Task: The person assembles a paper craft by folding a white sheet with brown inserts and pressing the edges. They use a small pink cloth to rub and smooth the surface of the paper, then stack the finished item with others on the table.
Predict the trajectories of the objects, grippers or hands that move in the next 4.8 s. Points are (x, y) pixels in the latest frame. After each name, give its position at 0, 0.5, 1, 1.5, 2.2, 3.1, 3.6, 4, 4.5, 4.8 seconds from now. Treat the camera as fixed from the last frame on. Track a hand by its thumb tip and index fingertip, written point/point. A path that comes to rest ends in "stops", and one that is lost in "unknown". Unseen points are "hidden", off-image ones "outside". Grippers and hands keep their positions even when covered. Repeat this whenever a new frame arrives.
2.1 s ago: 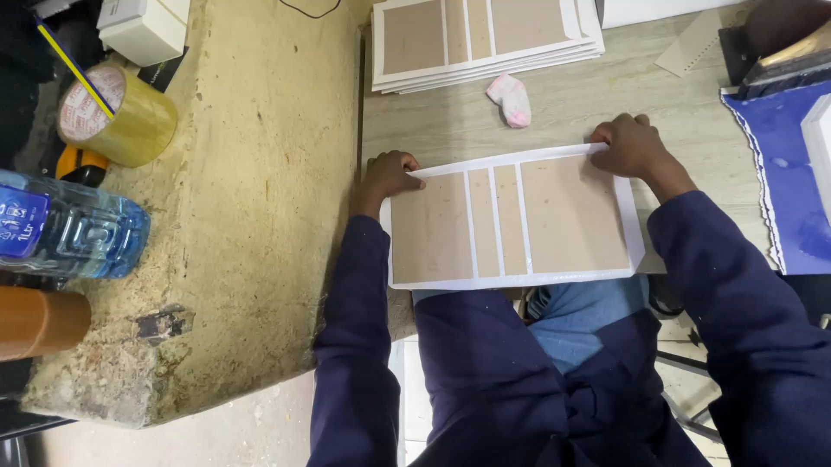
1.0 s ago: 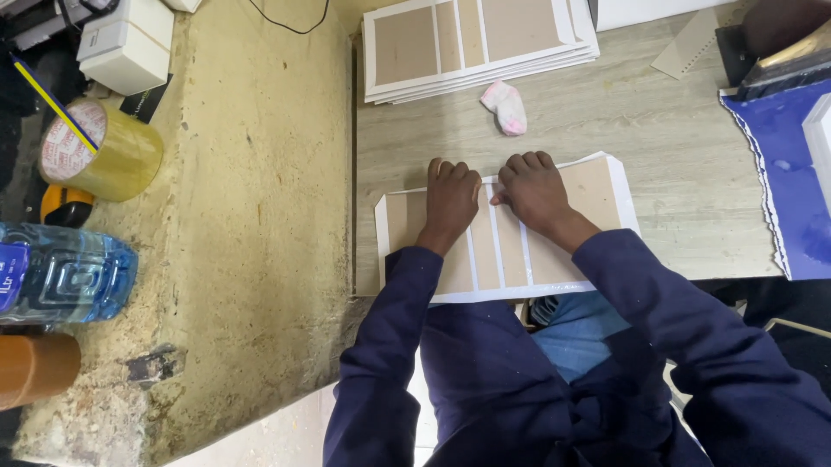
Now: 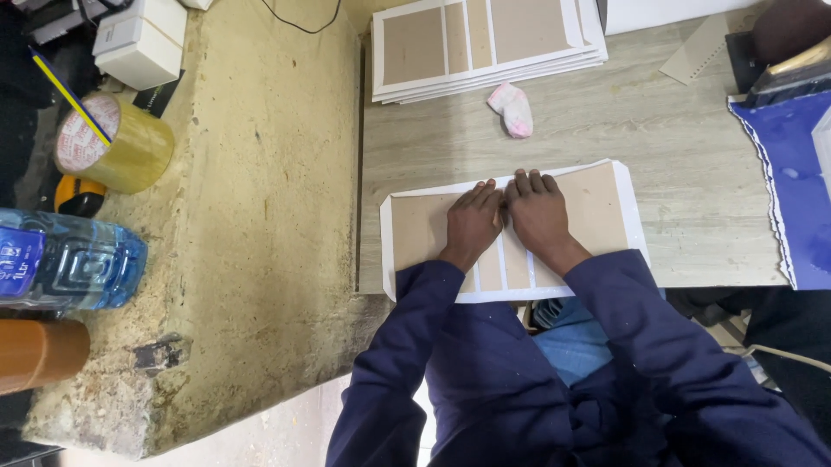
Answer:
white sheet with brown cardboard inserts: (512, 233) (511, 233) (512, 236) (510, 234) (511, 236) (511, 234) (511, 233) (523, 288) (514, 295) (530, 294)
small pink and white cloth: (513, 110) (513, 110) (513, 110) (513, 110) (492, 146) (523, 147) (416, 153) (472, 109) stops
left hand: (496, 204)/(501, 191) (456, 208)/(457, 194) (448, 216)/(439, 189) (438, 211)/(434, 198) (436, 212)/(438, 188) (437, 213)/(437, 200) (468, 254)/(452, 266) (431, 298)/(422, 289) (454, 269)/(430, 275) (495, 287)/(447, 251)
right hand: (506, 199)/(513, 185) (507, 199)/(510, 180) (520, 195)/(528, 178) (532, 195)/(546, 170) (492, 176)/(490, 167) (514, 167)/(519, 164) (396, 183)/(410, 174) (518, 210)/(540, 216) (450, 262)/(426, 234) (475, 264)/(464, 262)

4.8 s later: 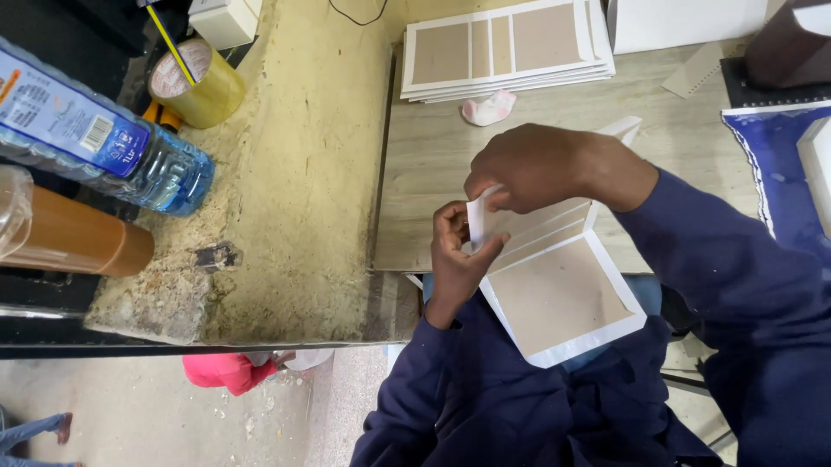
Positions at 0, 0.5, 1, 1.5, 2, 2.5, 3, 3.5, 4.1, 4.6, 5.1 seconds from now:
white sheet with brown cardboard inserts: (539, 240) (607, 199) (535, 206) (538, 205) (538, 209) (537, 211) (535, 209) stops
left hand: (508, 237)/(466, 206) (495, 257)/(483, 264) (451, 169)/(448, 165) (499, 166)/(498, 160) (509, 173)/(520, 150) (520, 184)/(530, 167) (524, 177)/(531, 162) (500, 175)/(506, 153) (478, 180)/(480, 172) (472, 183)/(465, 167) (463, 184)/(464, 174)
right hand: (493, 207)/(483, 206) (648, 67)/(640, 62) (614, 156)/(616, 146) (523, 184)/(535, 152) (525, 184)/(535, 173) (522, 183)/(537, 165) (529, 180)/(533, 171) (535, 178)/(549, 158) (547, 173)/(573, 148) (563, 174)/(586, 141) (564, 172)/(596, 153)

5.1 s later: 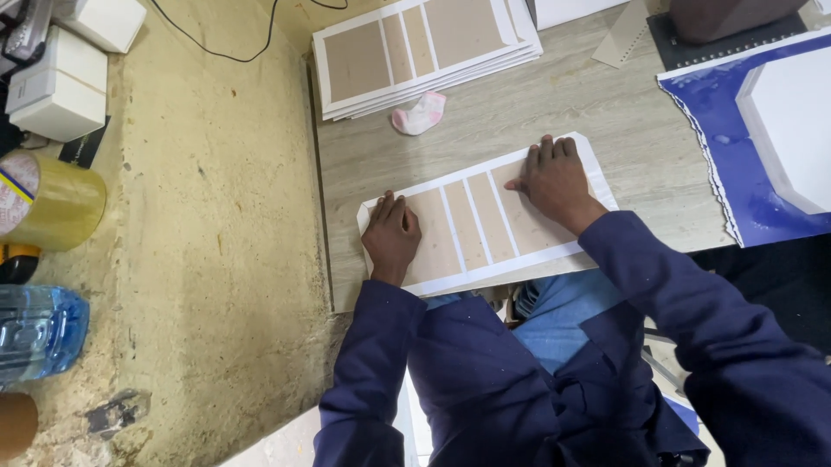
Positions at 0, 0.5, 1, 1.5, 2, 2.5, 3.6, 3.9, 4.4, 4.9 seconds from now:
white sheet with brown cardboard inserts: (484, 218) (487, 218) (485, 218) (488, 215) (488, 221) (507, 286) (544, 244) (516, 234) (511, 250) (512, 259)
small pink and white cloth: (419, 115) (414, 115) (546, 127) (386, 181) (372, 132) stops
left hand: (405, 210)/(403, 200) (405, 209)/(402, 188) (405, 209)/(402, 193) (408, 215)/(409, 213) (451, 295)/(446, 317) (382, 282)/(364, 270) (433, 163)/(435, 156) (429, 133)/(427, 125) (425, 155)/(421, 153) (428, 168)/(421, 162)
right hand: (506, 179)/(536, 150) (423, 146)/(407, 132) (551, 142)/(551, 138) (388, 192)/(389, 194) (436, 176)/(432, 144) (516, 255)/(534, 224) (556, 112)/(553, 107) (556, 104)/(555, 100) (562, 121)/(552, 128) (546, 130)/(549, 147)

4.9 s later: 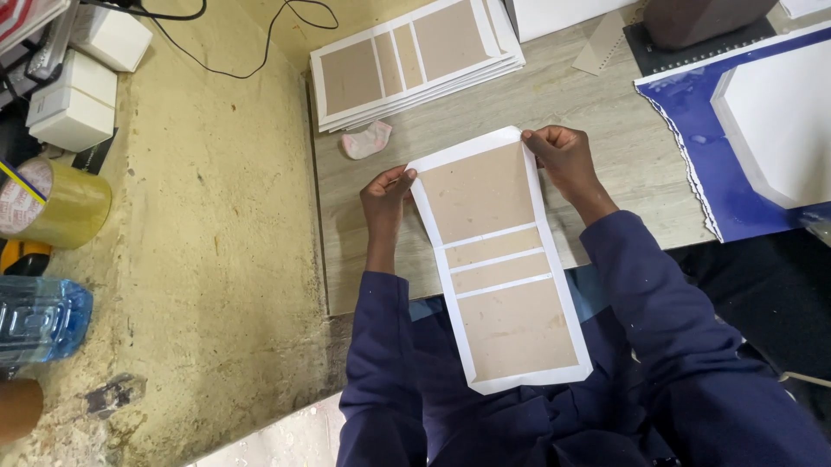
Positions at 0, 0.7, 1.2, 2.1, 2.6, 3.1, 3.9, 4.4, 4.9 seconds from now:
small pink and white cloth: (366, 141) (366, 141) (366, 141) (366, 141) (366, 141) (366, 141) (366, 141) (366, 141) (369, 160)
left hand: (413, 171)/(408, 166) (396, 191)/(400, 181) (399, 194)/(403, 190) (400, 186)/(402, 184) (408, 215)/(412, 204) (409, 211)/(414, 202) (420, 203)/(422, 189) (419, 201)/(421, 189) (424, 209)/(425, 189)
right hand: (524, 132)/(527, 148) (520, 138)/(523, 153) (514, 138)/(514, 153) (482, 154)/(478, 145) (414, 195)/(419, 183) (428, 201)/(426, 192) (452, 192)/(445, 174) (456, 186)/(476, 177) (379, 173)/(368, 162)

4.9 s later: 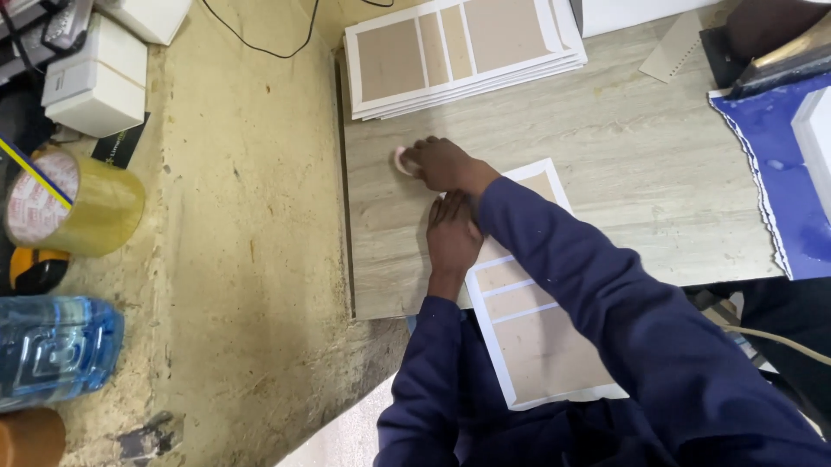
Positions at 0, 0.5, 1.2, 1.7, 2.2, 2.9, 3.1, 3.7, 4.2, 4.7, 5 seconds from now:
white sheet with brown cardboard inserts: (530, 282) (528, 283) (545, 341) (517, 303) stops
small pink and white cloth: (408, 160) (562, 140) (549, 136) stops
left hand: (468, 220)/(469, 198) (458, 217)/(467, 205) (425, 216)/(425, 206) (405, 215)/(427, 206) (431, 202)/(434, 196) (436, 205)/(435, 198) (437, 209)/(435, 201) (429, 218)/(430, 210) (435, 216)/(436, 223) (433, 219)/(436, 220) (433, 216)/(438, 210)
right hand: (418, 175)/(407, 161) (575, 148)/(566, 142) (516, 435)/(508, 429) (569, 197)/(565, 198) (552, 180)/(548, 178) (559, 177)/(552, 178) (555, 178)/(553, 187) (550, 184)/(549, 196) (552, 183)/(554, 197) (552, 185)/(549, 194) (553, 184)/(543, 186)

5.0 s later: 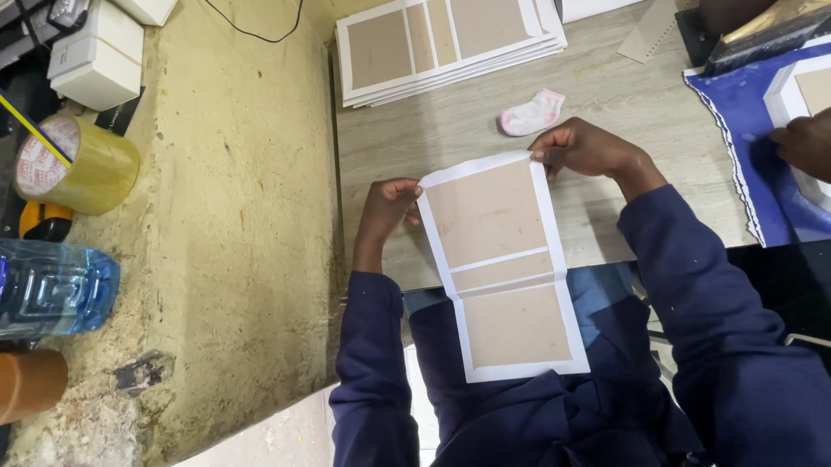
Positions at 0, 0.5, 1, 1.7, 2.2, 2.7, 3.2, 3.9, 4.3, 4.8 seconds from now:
white sheet with brown cardboard inserts: (504, 271) (501, 265) (501, 273) (499, 272) (496, 275) (497, 275) (496, 272) (506, 284) (412, 257) (480, 185)
small pink and white cloth: (531, 115) (531, 115) (531, 115) (531, 115) (531, 115) (461, 181) (552, 149) (572, 166) (572, 172) (628, 169)
left hand: (421, 191)/(426, 186) (424, 190)/(426, 185) (444, 222)/(438, 210) (447, 213)/(444, 195) (450, 209)/(452, 184) (449, 208)/(456, 191) (445, 209)/(452, 199) (445, 282)/(447, 301) (397, 265)/(377, 242) (507, 247)/(483, 196)
right hand: (536, 157)/(527, 160) (455, 206)/(462, 169) (456, 210)/(456, 196) (457, 208)/(494, 173) (469, 213)/(489, 190) (463, 185)/(461, 178) (565, 151)/(563, 148) (580, 177)/(584, 174) (583, 181)/(586, 178) (640, 178)/(643, 180)

